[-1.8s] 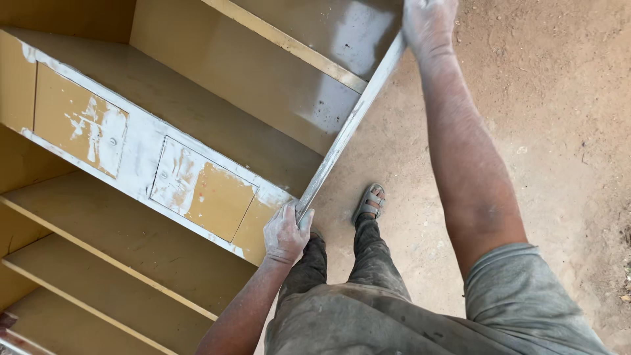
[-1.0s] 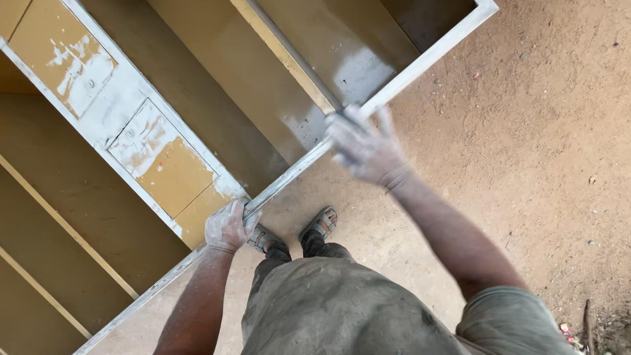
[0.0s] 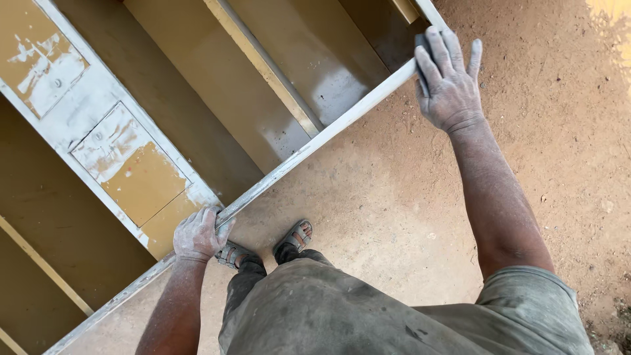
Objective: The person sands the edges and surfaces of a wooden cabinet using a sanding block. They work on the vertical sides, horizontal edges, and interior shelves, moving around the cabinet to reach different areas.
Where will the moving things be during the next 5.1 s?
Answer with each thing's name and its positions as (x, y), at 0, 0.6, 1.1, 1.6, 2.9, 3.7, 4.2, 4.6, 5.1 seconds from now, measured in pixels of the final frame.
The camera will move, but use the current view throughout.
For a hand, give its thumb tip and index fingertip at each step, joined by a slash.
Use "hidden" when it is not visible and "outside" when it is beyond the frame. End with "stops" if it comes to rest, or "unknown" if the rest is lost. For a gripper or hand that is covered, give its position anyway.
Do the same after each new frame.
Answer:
dark gray sanding block: (426, 55) (344, 121) (317, 145) outside outside outside (392, 34) (400, 44) outside
left hand: (233, 220)/(219, 212) (259, 200)/(250, 182) (305, 170)/(300, 154) (318, 155)/(296, 152) (400, 54)/(393, 71) (386, 55)/(385, 75) (387, 56)/(384, 74) (363, 56)/(361, 69) (362, 53)/(360, 65)
right hand: (397, 87)/(397, 61) (347, 131)/(345, 106) (335, 167)/(318, 147) (364, 2)/outside outside outside (405, 36)/(378, 26) (424, 41)/(408, 44) outside

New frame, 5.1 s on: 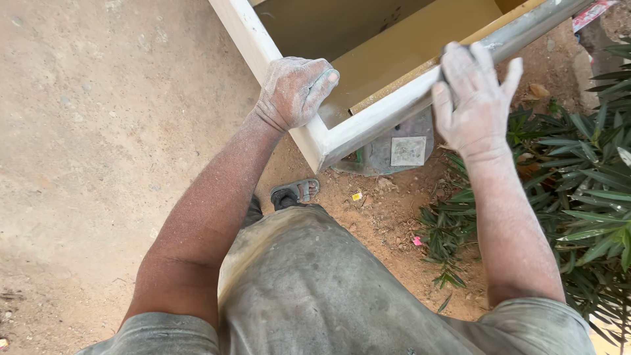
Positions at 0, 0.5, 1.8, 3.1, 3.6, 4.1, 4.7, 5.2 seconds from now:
dark gray sanding block: (457, 67) hidden (278, 183) (324, 121) (302, 85) (319, 91) (342, 132) (266, 22)
left hand: (333, 77)/(323, 82) (333, 81)/(324, 87) (317, 99)/(335, 83) (342, 167)/(336, 122) (332, 138)/(327, 92) (324, 139)/(335, 105) (325, 154)/(337, 119) (305, 78)/(311, 32)
right hand: (419, 95)/(425, 65) (419, 105)/(435, 60) (260, 192)/(282, 172) (363, 45)/(391, 29) (366, 35)/(391, 26) (376, 43)/(399, 41) (377, 45)/(398, 44) (378, 52)/(395, 38)

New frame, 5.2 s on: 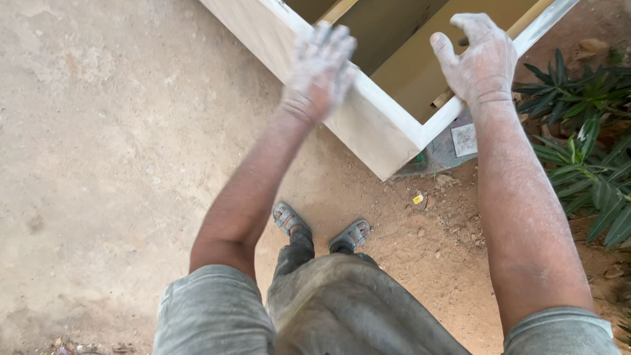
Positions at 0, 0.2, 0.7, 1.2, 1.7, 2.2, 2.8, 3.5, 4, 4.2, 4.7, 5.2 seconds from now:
dark gray sanding block: (330, 44) (371, 76) (308, 22) outside (282, 10) (369, 85) (304, 32) (385, 49) (456, 63) (435, 64) (462, 43) (482, 27)
left hand: (373, 85)/(373, 40) (362, 97)/(369, 52) (325, 37)/outside (304, 24)/outside (306, 44)/(307, 9) (369, 96)/(372, 64) (348, 64)/(342, 48) (518, 82)/(491, 45) (485, 91)/(465, 54) (484, 79)/(457, 46) (460, 71)/(424, 57) (475, 49)/(439, 40)
right hand: (439, 40)/(454, 23) (440, 41)/(457, 25) (456, 41)/(465, 30) (463, 43)/(469, 30) (465, 45)/(480, 22) (465, 48)/(483, 20) (453, 47)/(464, 29) outside outside outside outside outside

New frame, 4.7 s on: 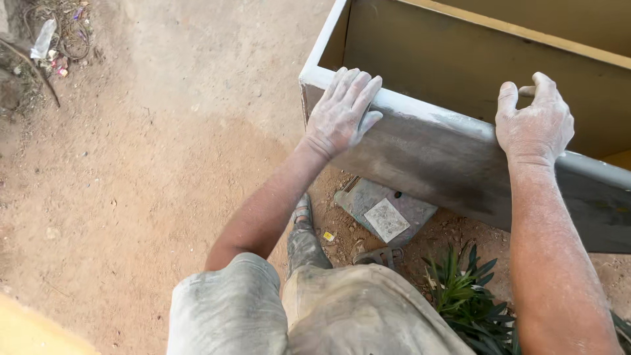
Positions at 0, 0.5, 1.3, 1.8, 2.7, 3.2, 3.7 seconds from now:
dark gray sanding block: (418, 104) (453, 132) outside outside outside outside outside
left hand: (400, 123)/(391, 82) (435, 141)/(425, 104) outside outside outside outside outside
right hand: (508, 90)/(534, 80) (508, 88)/(524, 79) outside outside outside outside outside

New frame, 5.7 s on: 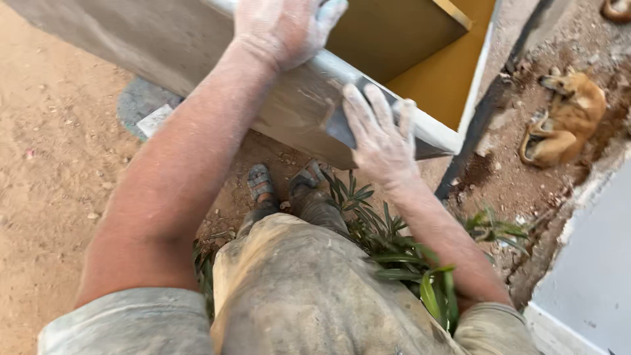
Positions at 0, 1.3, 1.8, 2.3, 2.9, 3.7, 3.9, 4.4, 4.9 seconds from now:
dark gray sanding block: (357, 116) (451, 130) (455, 117) (468, 123) (466, 62) (447, 61) hidden hidden hidden
right hand: (378, 138)/(367, 110) (446, 116)/(430, 103) (459, 118)/(446, 124) (462, 102)/(454, 93) (470, 65)/(453, 56) (436, 77)/(445, 48) (426, 123)/(447, 92) (458, 58)/(462, 32) (451, 88)/(477, 54)

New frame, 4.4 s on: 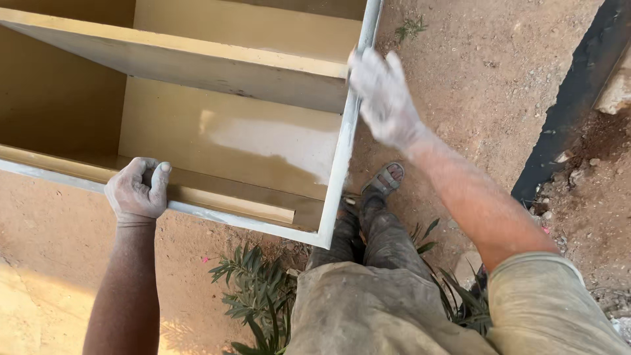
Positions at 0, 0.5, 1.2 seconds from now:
right hand: (358, 113)/(351, 87) (370, 139)/(375, 105) (327, 195)/(310, 180)

